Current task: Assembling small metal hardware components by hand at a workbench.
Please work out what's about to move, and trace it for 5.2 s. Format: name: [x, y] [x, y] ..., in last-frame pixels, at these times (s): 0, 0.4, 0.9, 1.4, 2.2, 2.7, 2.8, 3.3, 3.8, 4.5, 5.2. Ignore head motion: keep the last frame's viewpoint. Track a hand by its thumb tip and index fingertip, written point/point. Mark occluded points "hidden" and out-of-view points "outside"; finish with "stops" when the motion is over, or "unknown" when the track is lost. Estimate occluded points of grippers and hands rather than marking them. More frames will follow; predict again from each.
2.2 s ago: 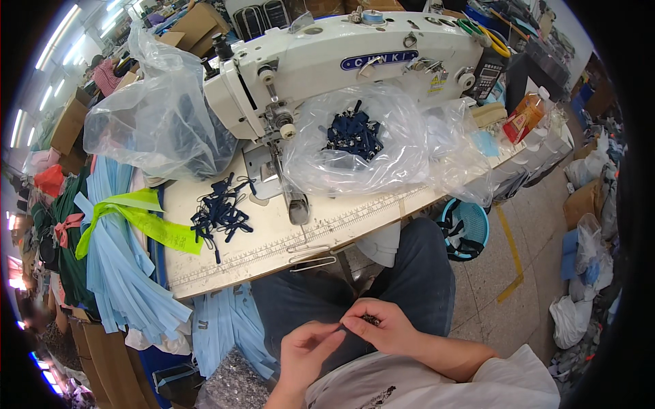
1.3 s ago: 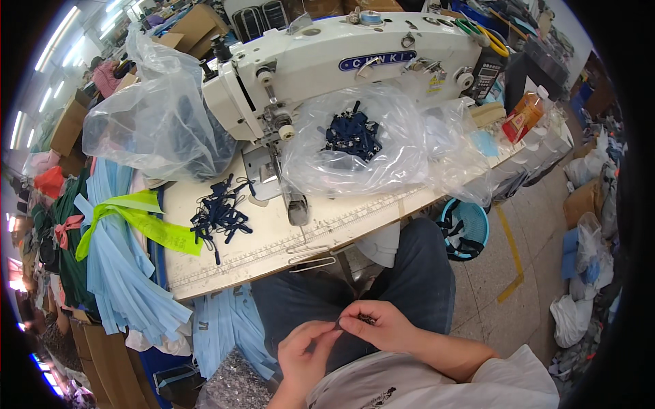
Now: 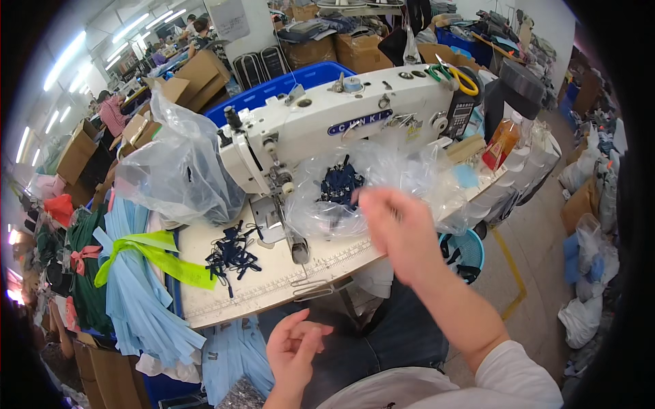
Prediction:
navy corded zipper pull: [229, 289] [229, 289] [225, 287] [316, 348] [336, 356] [342, 349] [342, 350] [344, 349] [342, 345] stops
handful of metal zipper sliders: hidden [377, 333] [377, 343] [378, 353] [369, 340] stops
left hand: [316, 333]/[306, 313] [227, 294]/[215, 288] [226, 297]/[224, 298] [312, 354]/[311, 348] [341, 355]/[338, 353] [346, 357]/[343, 352] [345, 357]/[343, 352] [346, 358]/[342, 353] [343, 354]/[341, 349] stops
right hand: [366, 213]/[359, 216] [367, 315]/[360, 318] [354, 337]/[344, 347] [357, 339]/[345, 345] [355, 353]/[353, 347] [355, 349]/[353, 343] [354, 351]/[353, 343] [354, 353]/[354, 344] [354, 349]/[350, 343] [348, 351]/[341, 343] [349, 344]/[342, 343]

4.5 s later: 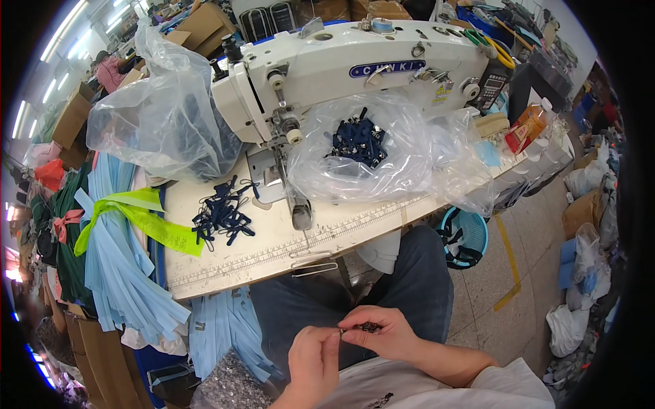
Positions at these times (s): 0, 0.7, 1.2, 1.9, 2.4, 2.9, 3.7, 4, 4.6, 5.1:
navy corded zipper pull: [340, 331] [341, 327] [333, 338] [339, 347] [330, 349] [334, 341] [339, 334] [343, 341] [336, 329] [341, 332]
left hand: [337, 337]/[334, 334] [342, 337]/[338, 333] [338, 340]/[330, 332] [338, 350]/[339, 337] [338, 351]/[339, 336] [343, 347]/[336, 330] [337, 345]/[335, 328] [338, 351]/[340, 334] [332, 338]/[324, 331] [336, 340]/[331, 334]
right hand: [347, 337]/[340, 327] [350, 328]/[341, 326] [349, 320]/[343, 324] [352, 320]/[343, 315] [353, 321]/[344, 316] [354, 323]/[346, 318] [353, 324]/[345, 318] [356, 322]/[346, 317] [351, 331]/[344, 324] [350, 332]/[348, 323]

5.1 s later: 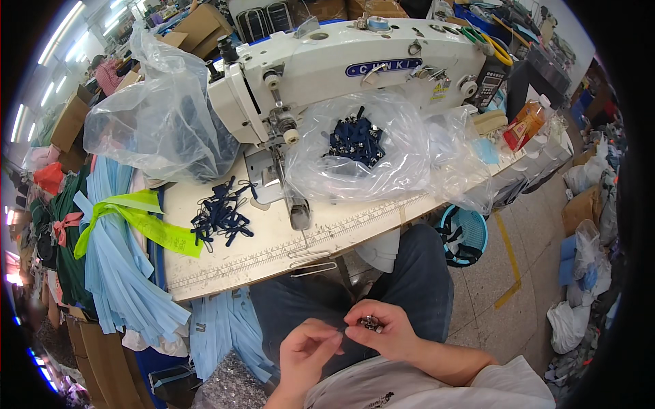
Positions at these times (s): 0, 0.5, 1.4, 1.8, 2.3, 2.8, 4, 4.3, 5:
navy corded zipper pull: [341, 331] [339, 329] [338, 327] [345, 326] [342, 326] [338, 327] [337, 336] [351, 223] hidden
left hand: [336, 339]/[331, 334] [338, 340]/[337, 329] [334, 336]/[331, 324] [336, 337]/[335, 325] [325, 336]/[326, 327] [333, 338]/[328, 328] [330, 351]/[323, 342] [312, 344]/[306, 321] [231, 249]/[223, 246]
right hand: [350, 332]/[348, 322] [351, 330]/[347, 320] [349, 327]/[343, 326] [355, 313]/[349, 316] [352, 318]/[343, 320] [354, 315]/[346, 320] [354, 321]/[343, 323] [376, 200]/[366, 199] [356, 318]/[345, 320]

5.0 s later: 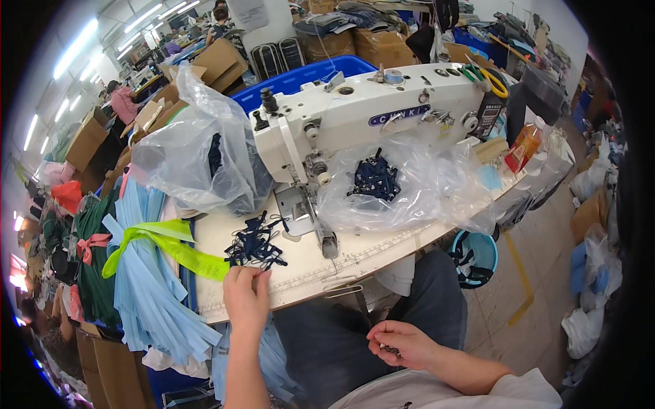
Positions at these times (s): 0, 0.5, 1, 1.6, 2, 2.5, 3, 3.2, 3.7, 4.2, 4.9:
navy corded zipper pull: hidden [243, 264] [308, 319] [346, 349] [356, 352] [360, 349] [362, 347] [360, 346] [363, 341] [361, 350] [363, 345]
handful of metal zipper sliders: [391, 350] [397, 347] [396, 331] stops
left hand: [264, 275]/[256, 273] [250, 267]/[246, 262] [301, 319]/[304, 311] [352, 348]/[351, 346] [352, 347]/[349, 347] [358, 349]/[355, 348] [362, 349]/[359, 350] [358, 348]/[357, 349] [365, 351]/[361, 341] [363, 355]/[356, 351] [362, 355]/[361, 344]

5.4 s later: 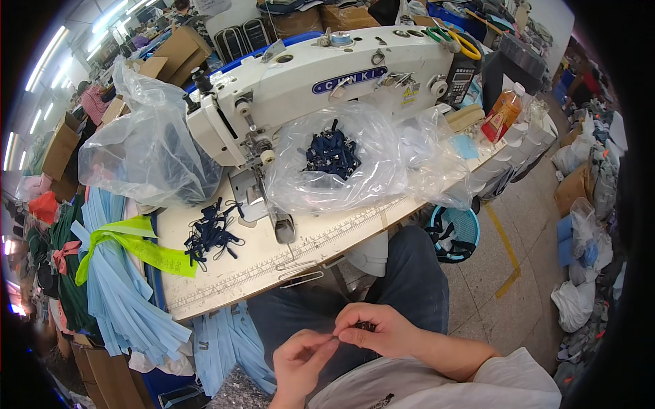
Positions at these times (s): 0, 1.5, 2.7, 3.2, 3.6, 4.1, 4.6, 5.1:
navy corded zipper pull: [334, 336] [324, 344] [319, 327] hidden hidden hidden hidden hidden
navy corded zipper pull: hidden hidden hidden hidden [194, 262] [179, 256] [248, 306] [328, 340]
handful of metal zipper sliders: [364, 326] hidden [356, 309] [380, 278] [365, 345] [371, 346] stops
left hand: [334, 346]/[329, 339] [329, 352]/[319, 339] [306, 342]/[302, 327] [224, 299]/[216, 294] [199, 266]/[192, 266] [184, 256]/[176, 248] [247, 313]/[241, 314] [328, 348]/[322, 337]
right hand: [343, 338]/[338, 334] [342, 316]/[337, 322] [335, 310]/[333, 310] [376, 254]/[367, 257] [346, 320]/[339, 331] [350, 333]/[337, 341] [359, 329]/[340, 336] [353, 330]/[338, 334]

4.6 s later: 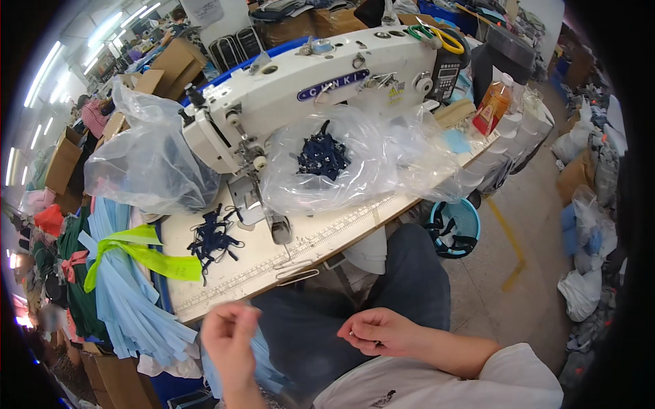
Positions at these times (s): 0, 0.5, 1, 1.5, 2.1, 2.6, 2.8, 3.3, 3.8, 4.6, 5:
navy corded zipper pull: [249, 306] [327, 337] [327, 335] [330, 331] [332, 335] [335, 334] [331, 337] [330, 336] [326, 338] [333, 332] [324, 330]
handful of metal zipper sliders: [377, 344] [372, 344] [367, 344] [359, 323] [360, 325] [360, 326] [361, 327] [361, 328] [359, 326] hidden hidden
left hand: [248, 313]/[242, 313] [328, 345]/[322, 335] [329, 338]/[327, 337] [330, 337]/[325, 334] [335, 342]/[324, 333] [346, 362]/[337, 342] [340, 350]/[328, 332] [331, 345]/[326, 334] [331, 343]/[320, 334] [332, 342]/[324, 328] [321, 337]/[314, 330]
right hand: [357, 325]/[339, 333] [351, 327]/[337, 331] [344, 325]/[331, 328] [341, 327]/[331, 329] [345, 317]/[338, 323] [343, 321]/[337, 326] [340, 333]/[334, 333] [340, 338]/[334, 335] [341, 337]/[336, 335] [343, 319]/[341, 323] [341, 320]/[338, 325]

